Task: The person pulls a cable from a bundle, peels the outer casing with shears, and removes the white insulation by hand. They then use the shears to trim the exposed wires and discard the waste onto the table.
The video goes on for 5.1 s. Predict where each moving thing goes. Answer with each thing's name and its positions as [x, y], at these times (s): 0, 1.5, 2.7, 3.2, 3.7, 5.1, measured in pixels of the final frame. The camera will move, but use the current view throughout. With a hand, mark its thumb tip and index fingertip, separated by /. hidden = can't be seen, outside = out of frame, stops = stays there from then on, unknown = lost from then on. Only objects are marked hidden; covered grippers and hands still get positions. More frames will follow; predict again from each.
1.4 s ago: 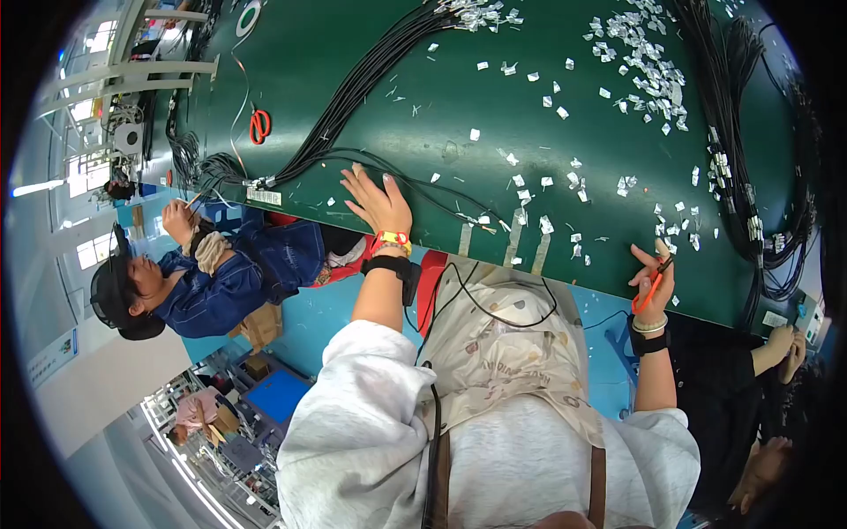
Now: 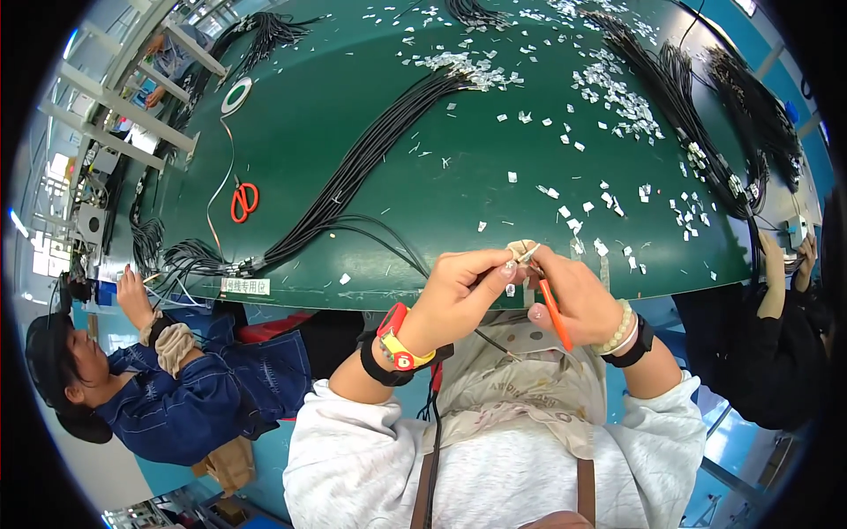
orange-handled shears: [549, 304] [588, 288] [582, 284] [590, 289] [574, 293] [593, 283]
left hand: [512, 269]/[524, 262] [523, 279]/[532, 277] [511, 283]/[520, 275] [515, 290]/[522, 285] [519, 312]/[532, 301] [524, 284]/[528, 277]
right hand: [527, 316]/[522, 245] [550, 282]/[590, 259] [541, 282]/[575, 257] [563, 288]/[585, 286] [548, 314]/[558, 282] [554, 274]/[591, 252]

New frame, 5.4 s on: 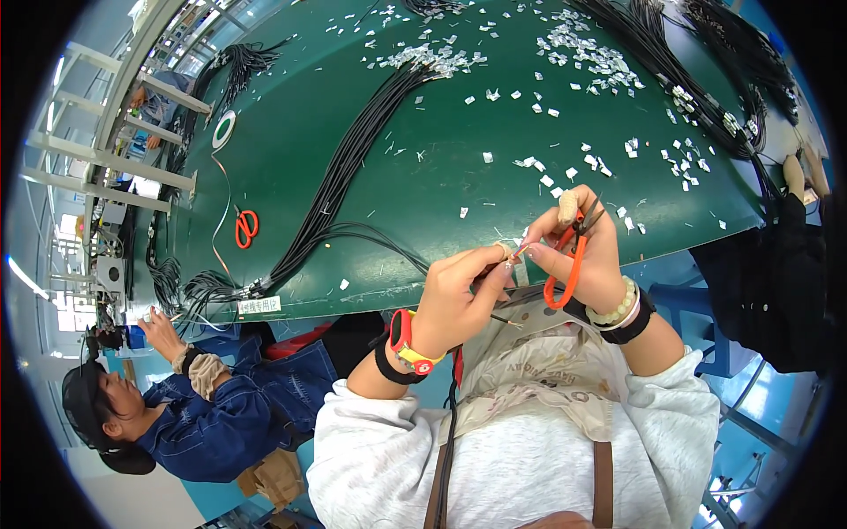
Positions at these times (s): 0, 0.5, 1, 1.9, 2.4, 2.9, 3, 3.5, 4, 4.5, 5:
orange-handled shears: [572, 254] [567, 273] [566, 356] [532, 382] [543, 370] [637, 292] [643, 297] [658, 288] [695, 286] [616, 248] [605, 246]
black cable: hidden hidden hidden hidden hidden hidden hidden hidden [330, 192] [334, 235] [375, 227]
left hand: [507, 265]/[511, 258] [520, 291]/[525, 294] [502, 327]/[502, 337] [510, 370]/[504, 372] [522, 359]/[512, 364] [363, 175]/[354, 155] [358, 165]/[350, 151] [355, 172]/[344, 169] [338, 184]/[338, 174] [482, 244]/[489, 216] [527, 226]/[528, 211]
right hand: [532, 249]/[566, 220] [527, 287]/[550, 244] [548, 373]/[520, 366] [519, 419]/[540, 377] [529, 403]/[549, 361] [623, 302]/[629, 267] [634, 299]/[638, 265] [652, 286]/[658, 251] [690, 273]/[693, 254] [605, 237]/[616, 213] [585, 233]/[601, 212]

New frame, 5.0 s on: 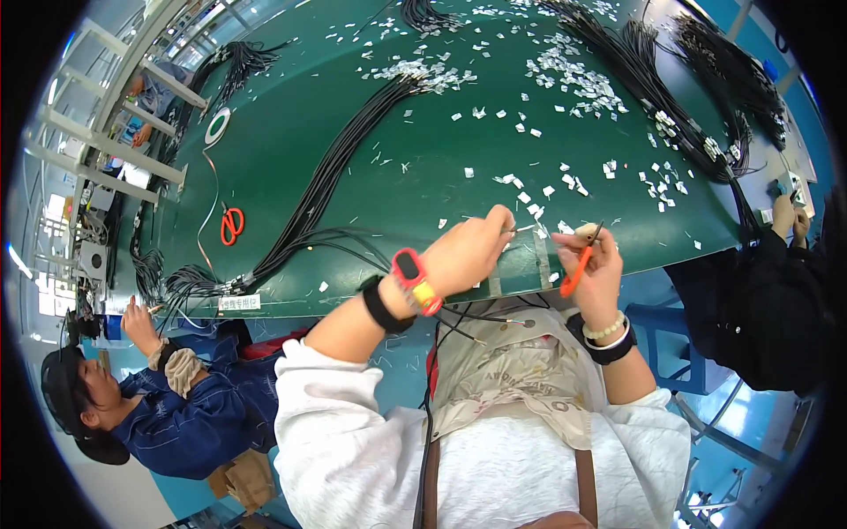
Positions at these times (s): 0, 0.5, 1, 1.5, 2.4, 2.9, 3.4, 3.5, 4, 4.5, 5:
orange-handled shears: [581, 263] [541, 278] [554, 282] [532, 309] [577, 304] [522, 308] [536, 296] [531, 305] [567, 319] [560, 326] [567, 321]
left hand: [505, 241]/[507, 226] [491, 270]/[502, 259] [492, 268]/[501, 262] [498, 289]/[505, 275] [492, 300]/[500, 299] [493, 317]/[497, 314] [489, 322]/[495, 317] [494, 315]/[496, 312] [492, 287]/[502, 291] [497, 291]/[508, 287] [500, 300]/[508, 298]
right hand: [562, 250]/[579, 230] [509, 261]/[543, 251] [516, 289]/[528, 226] [498, 335]/[519, 252] [534, 310]/[556, 281] [523, 321]/[521, 316] [526, 314]/[527, 296] [524, 317]/[524, 298] [540, 323]/[538, 315] [536, 341]/[535, 330] [537, 353]/[546, 327]

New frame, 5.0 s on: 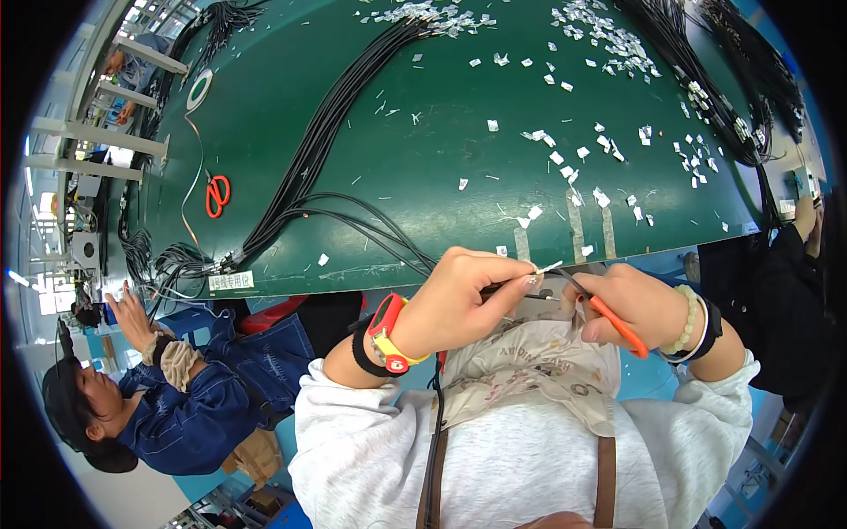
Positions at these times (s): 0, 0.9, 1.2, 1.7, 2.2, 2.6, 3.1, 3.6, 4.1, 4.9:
orange-handled shears: [602, 309] [600, 312] [600, 318] [595, 325] [606, 340] [611, 305] [561, 289] [570, 289] [586, 329] [585, 324]
left hand: [528, 282]/[537, 279] [528, 286]/[542, 278] [530, 291]/[543, 282] [532, 301]/[537, 294] [516, 309]/[522, 288] [513, 307]/[523, 295] [503, 312]/[523, 300] [508, 305]/[517, 296] [500, 295]/[516, 283] [499, 298]/[516, 276]
right hand: [572, 348]/[575, 311] [571, 337]/[585, 324] [572, 350]/[578, 316] [569, 357]/[579, 319] [612, 310]/[589, 362] [577, 298]/[581, 266] [561, 310]/[561, 298] [561, 300]/[572, 289] [563, 348]/[573, 342] [549, 337]/[586, 329]

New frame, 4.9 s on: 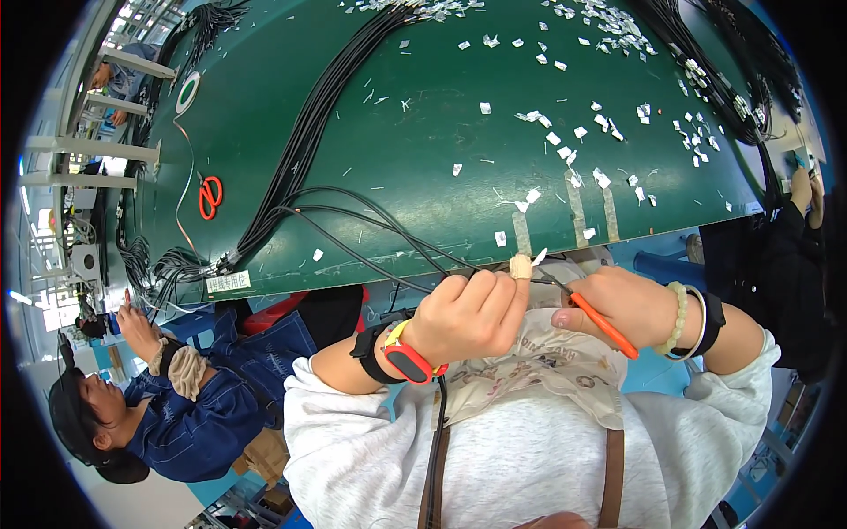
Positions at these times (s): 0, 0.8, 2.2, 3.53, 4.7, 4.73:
orange-handled shears: [588, 309] [588, 312] [583, 264] [629, 176] [561, 300] [563, 295]
black cable: [364, 200] [365, 201] [367, 204] [292, 197] [332, 193] [328, 194]
left hand: [498, 286]/[514, 263] [501, 291]/[516, 271] [543, 276]/[537, 271] [533, 202]/[551, 211] [500, 280]/[521, 260] [497, 279]/[522, 260]
right hand: [551, 325]/[589, 315] [557, 337]/[588, 317] [576, 270]/[562, 255] [574, 199]/[573, 152] [527, 340]/[533, 260] [531, 334]/[539, 257]

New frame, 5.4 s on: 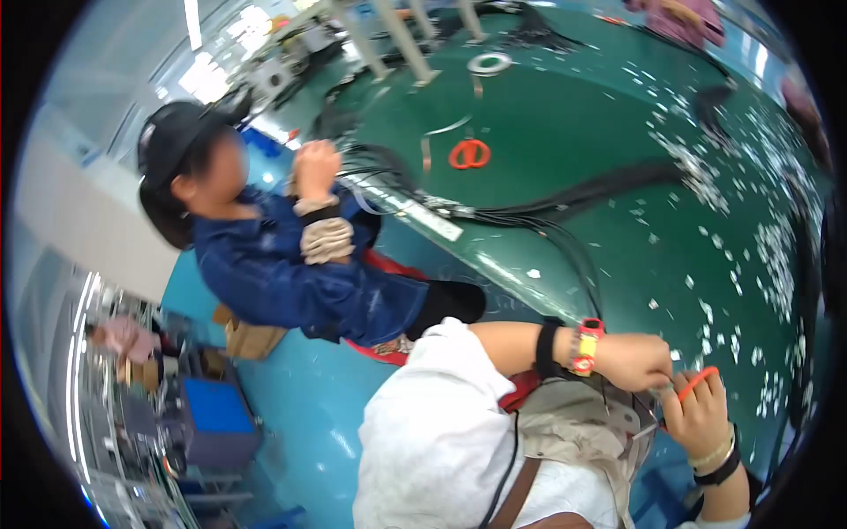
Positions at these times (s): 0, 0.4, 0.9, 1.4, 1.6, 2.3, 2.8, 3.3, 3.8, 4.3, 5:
orange-handled shears: [682, 397] [680, 386] [692, 391] [689, 384] [682, 383] [675, 406] [676, 401] [701, 405] [666, 436] stops
black cable: [582, 259] [576, 246] [590, 261] [569, 259] [567, 253] [581, 251] [610, 260] stops
left hand: [659, 380]/[652, 380] [656, 383]/[647, 384] [664, 373]/[657, 380] [666, 370]/[663, 372] [667, 373]/[665, 375] [662, 389]/[655, 393] [649, 394]/[655, 391] [656, 375]/[657, 381] [649, 382]/[655, 380] stops
right hand: [671, 400]/[673, 393] [682, 386]/[678, 383] [686, 384]/[688, 378] [687, 391]/[687, 386] [680, 386]/[680, 382] [670, 415]/[671, 405] [672, 400]/[678, 382] [670, 405]/[688, 394] [644, 447]/[651, 430] [645, 440]/[649, 428] [637, 435]/[657, 436]

